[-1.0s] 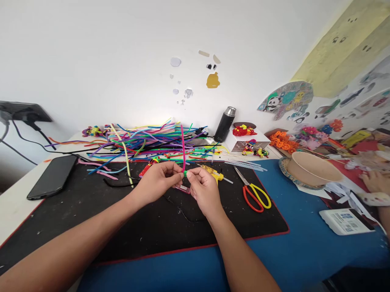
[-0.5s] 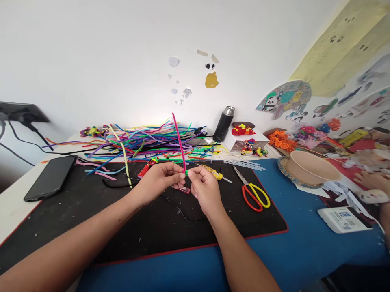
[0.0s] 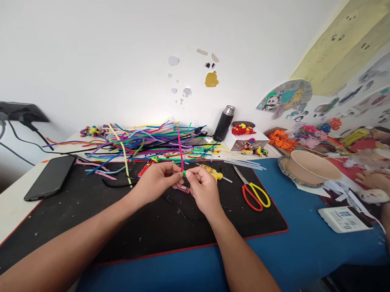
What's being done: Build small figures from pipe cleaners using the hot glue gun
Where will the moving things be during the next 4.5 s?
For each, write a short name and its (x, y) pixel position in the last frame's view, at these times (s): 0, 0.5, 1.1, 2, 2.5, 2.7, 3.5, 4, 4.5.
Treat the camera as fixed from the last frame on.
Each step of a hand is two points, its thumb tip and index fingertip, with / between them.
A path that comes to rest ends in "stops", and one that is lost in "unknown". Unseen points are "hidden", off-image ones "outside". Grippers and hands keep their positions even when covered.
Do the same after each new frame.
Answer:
pink pipe cleaner with green coiled end: (181, 152) (182, 156) (174, 146) (176, 148) (182, 158) (185, 161) (174, 152) (165, 166) (147, 203)
left hand: (187, 175)/(183, 178) (188, 173)/(183, 178) (186, 173)/(182, 172) (187, 174)/(183, 176) (184, 174)/(179, 177) (182, 178)/(177, 182) (166, 179)/(164, 180) (159, 173)/(159, 173) (151, 155)/(151, 155)
right hand: (187, 171)/(187, 177) (188, 171)/(188, 175) (190, 169)/(190, 174) (189, 170)/(190, 176) (189, 169)/(186, 171) (186, 170)/(185, 166) (177, 169)/(174, 157) (171, 165)/(166, 162) (150, 170)/(156, 178)

